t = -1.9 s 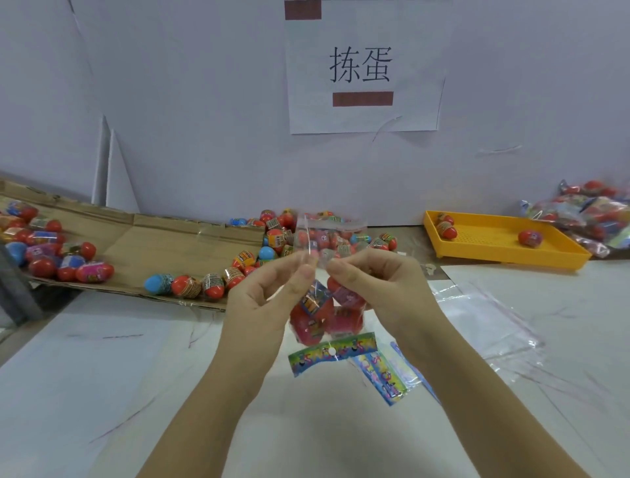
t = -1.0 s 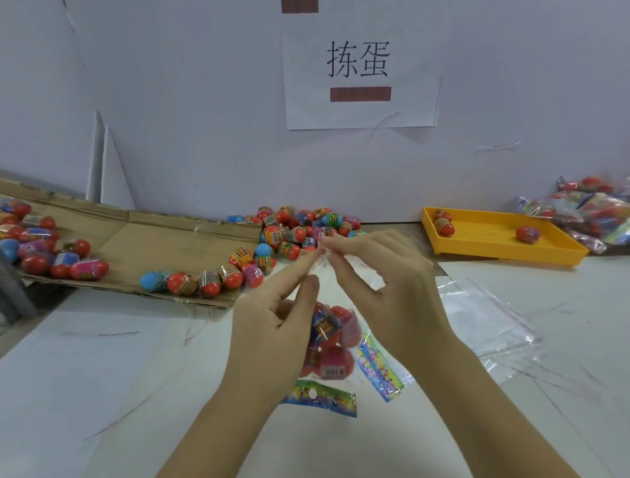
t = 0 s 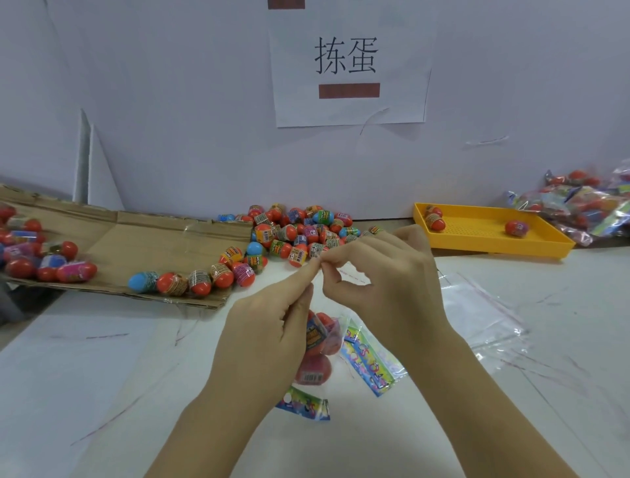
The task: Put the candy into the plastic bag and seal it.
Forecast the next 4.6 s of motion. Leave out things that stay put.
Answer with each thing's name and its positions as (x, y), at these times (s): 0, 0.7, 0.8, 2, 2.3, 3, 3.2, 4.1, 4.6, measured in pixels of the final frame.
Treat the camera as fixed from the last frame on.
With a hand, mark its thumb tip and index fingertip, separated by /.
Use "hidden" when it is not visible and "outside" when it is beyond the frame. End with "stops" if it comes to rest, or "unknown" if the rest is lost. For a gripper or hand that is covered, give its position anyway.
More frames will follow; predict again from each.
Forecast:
clear bag of egg candies with colorful header: (317, 350) (259, 289) (263, 292) (286, 309) (291, 310) (281, 316) (289, 319) (327, 320) (330, 318)
left hand: (309, 287)/(316, 245) (210, 262)/(217, 239) (212, 264)/(220, 241) (246, 261)/(260, 236) (252, 262)/(265, 240) (249, 269)/(259, 248) (254, 263)/(263, 238) (306, 278)/(307, 257) (299, 286)/(312, 266)
right hand: (329, 253)/(328, 258) (429, 273)/(416, 260) (409, 257)/(378, 228) (368, 290)/(356, 270) (385, 233)/(368, 207) (426, 189)/(368, 220) (390, 196)/(344, 230) (326, 280)/(321, 270) (331, 280)/(322, 274)

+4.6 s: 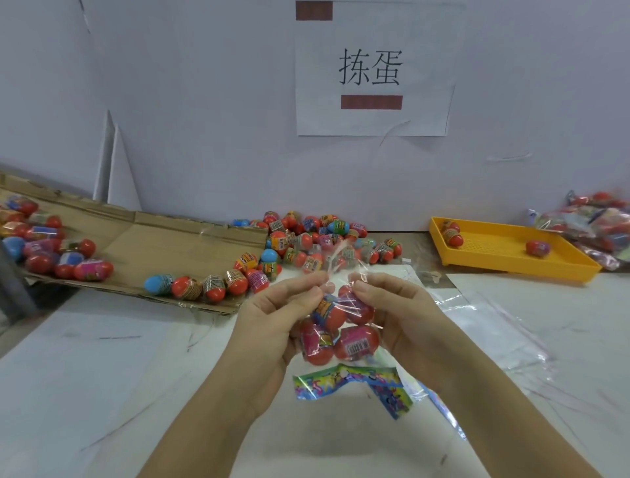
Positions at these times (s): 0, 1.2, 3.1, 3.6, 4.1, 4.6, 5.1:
clear bag of egg candies with colorful header: (341, 330) (350, 328) (367, 299) outside stops
clear plastic bag with colorful header: (492, 335) (492, 335) (492, 335) (492, 335) (492, 335) (423, 240) (286, 301)
left hand: (320, 299)/(334, 279) (305, 284)/(314, 284) (272, 269)/(271, 244) unknown
right hand: (354, 295)/(343, 288) (391, 287)/(384, 272) (390, 309)/(385, 290) unknown

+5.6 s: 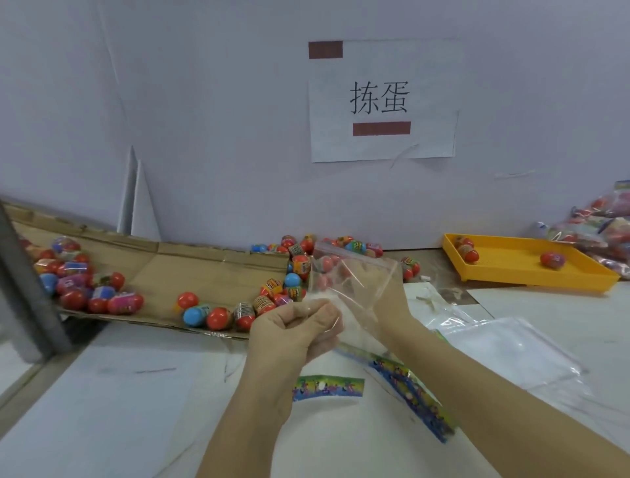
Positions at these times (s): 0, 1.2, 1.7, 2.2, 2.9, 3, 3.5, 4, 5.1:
clear plastic bag with colorful header: (345, 310) (372, 369) (371, 336) (383, 335) (382, 334) (385, 339) (374, 328) (377, 331) (288, 270)
red egg candy with tan label: hidden (441, 348) (448, 275) (406, 280) (405, 283) (414, 276) (382, 308) (357, 347) (284, 296)
left hand: (340, 316)/(339, 311) (375, 340)/(361, 320) (373, 333)/(365, 322) (393, 344)/(375, 302) (421, 339)/(381, 292) (423, 339)/(380, 289) (403, 332)/(363, 275) (370, 314)/(369, 303) (320, 287)/(295, 263)
right hand: (345, 270)/(346, 263) (392, 328)/(387, 340) (419, 291)/(456, 262) (400, 294)/(402, 265) (396, 296)/(411, 259) (408, 292)/(434, 252) (381, 310)/(381, 286) (376, 329)/(396, 250) (285, 304)/(282, 298)

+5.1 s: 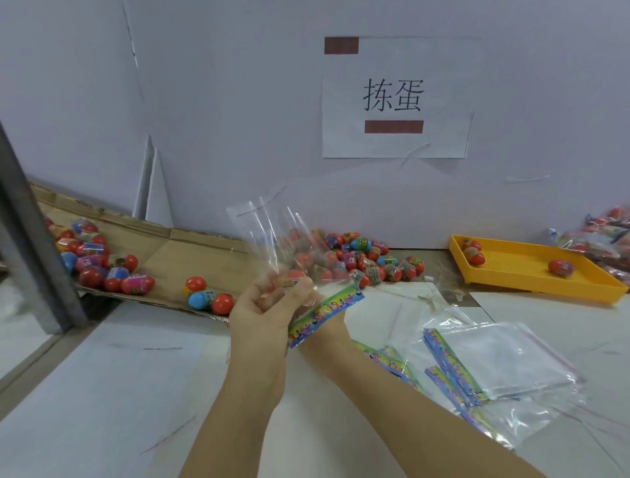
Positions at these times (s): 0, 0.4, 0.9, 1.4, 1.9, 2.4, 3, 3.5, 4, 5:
clear plastic bag with colorful header: (290, 261) (337, 271) (375, 298) (373, 316) (380, 328) (369, 333) (345, 308) (304, 263) (286, 256) (369, 322)
red egg candy with tan label: (285, 286) (311, 302) (348, 325) (361, 342) (367, 358) (353, 352) (334, 341) (291, 299) (272, 290) (356, 350)
red egg candy with pink label: hidden (403, 251) (428, 249) (402, 303) (388, 315) (379, 333) (373, 341) (330, 291) (305, 276) (396, 338)
left hand: (321, 280)/(299, 255) (343, 306)/(316, 272) (374, 351)/(370, 286) (387, 329)/(378, 301) (392, 324)/(396, 307) (367, 309)/(382, 306) (350, 298)/(350, 292) (334, 298)/(328, 282) (311, 280)/(293, 243) (384, 324)/(383, 304)
right hand: (288, 294)/(285, 289) (405, 240)/(394, 237) (398, 257)/(408, 225) (392, 272)/(371, 264) (359, 284)/(360, 265) (355, 298)/(342, 299) (337, 312)/(333, 288) (366, 252)/(356, 244) (312, 308)/(308, 302) (352, 272)/(342, 260)

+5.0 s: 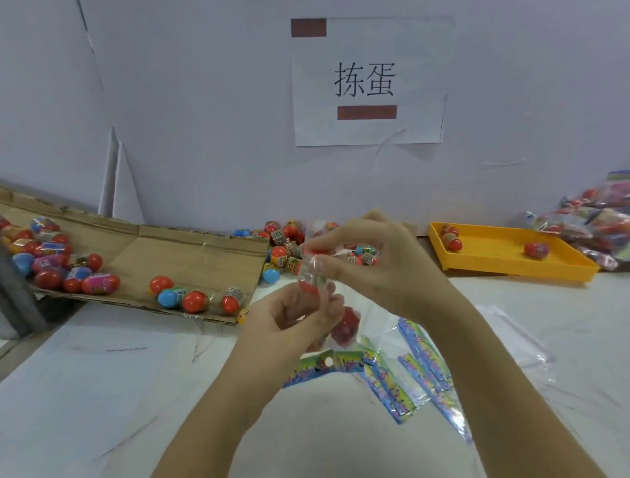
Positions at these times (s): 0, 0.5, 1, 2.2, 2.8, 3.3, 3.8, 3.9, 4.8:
clear plastic bag with colorful header: (328, 310) (248, 278) (247, 266) (305, 300) (324, 313) (325, 331) (337, 348) (338, 348) (342, 353)
red egg candy with tan label: (315, 340) (242, 303) (246, 304) (290, 331) (310, 339) (306, 362) hidden hidden hidden
red egg candy with pink label: (345, 325) (273, 282) (277, 287) (325, 321) (343, 330) (334, 355) (337, 374) (338, 375) (344, 380)
red egg candy with green label: (311, 278) (227, 280) (236, 267) (286, 293) (313, 309) (314, 327) (335, 345) stops
red egg candy with orange label: hidden hidden hidden (325, 278) (350, 302) (341, 316) (351, 338) (352, 338) (360, 342)
left hand: (342, 312)/(345, 292) (237, 253)/(252, 252) (250, 253)/(263, 257) (316, 292)/(305, 260) (328, 287)/(326, 272) (311, 287)/(311, 255) (335, 310)/(337, 261) (332, 309)/(338, 261) (338, 308)/(347, 265)
right hand: (308, 259)/(299, 247) (302, 281)/(290, 254) (288, 258)/(293, 259) (305, 231)/(305, 262) (319, 284)/(324, 294) (335, 260)/(340, 243) (341, 267)/(343, 268) (348, 264)/(351, 267) (350, 267)/(352, 267)

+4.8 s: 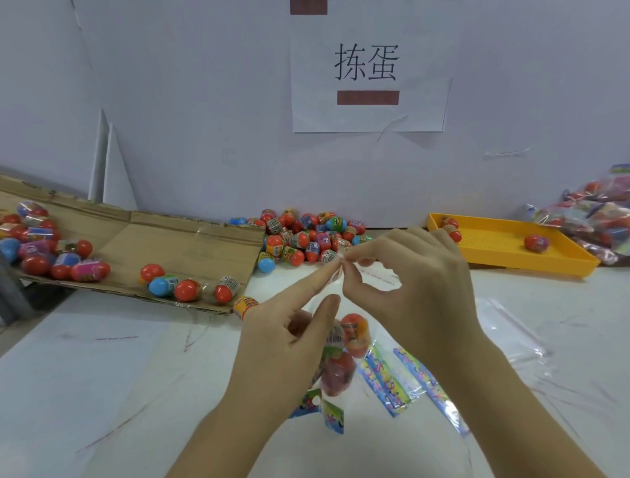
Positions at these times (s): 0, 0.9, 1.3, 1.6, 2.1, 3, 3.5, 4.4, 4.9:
clear plastic bag with colorful header: (337, 345) (327, 334) (312, 324) (315, 323) (317, 326) (311, 309) (316, 304) (314, 300) (329, 311)
red egg candy with tan label: hidden (307, 360) (293, 349) (295, 350) (298, 354) (293, 338) (301, 331) (296, 325) (312, 333)
red egg candy with pink label: (338, 373) (343, 362) (327, 349) (330, 351) (332, 355) (330, 335) (338, 326) (335, 325) (351, 325)
red egg candy with green label: (332, 338) (316, 321) (300, 313) (303, 313) (306, 318) (295, 302) (303, 297) (296, 290) (307, 297)
red egg candy with orange label: (355, 334) (349, 316) (330, 305) (333, 307) (335, 312) (326, 282) (339, 290) (337, 281) (344, 281)
thin clear adhesive backing strip: (342, 258) (414, 252) (468, 271) hidden hidden hidden hidden hidden hidden
left hand: (334, 300)/(343, 255) (311, 282)/(309, 242) (293, 275)/(284, 237) (295, 275)/(290, 239) (300, 278)/(294, 241) (290, 265)/(270, 230) (293, 272)/(300, 257) (278, 268)/(285, 255) (283, 270)/(297, 253)
right hand: (346, 257)/(348, 257) (442, 230)/(444, 237) (491, 245)/(494, 255) (485, 228)/(476, 221) (496, 208)/(435, 223) (298, 298)/(296, 294) (327, 269)/(312, 270) (352, 270)/(353, 267) (357, 274)/(352, 267)

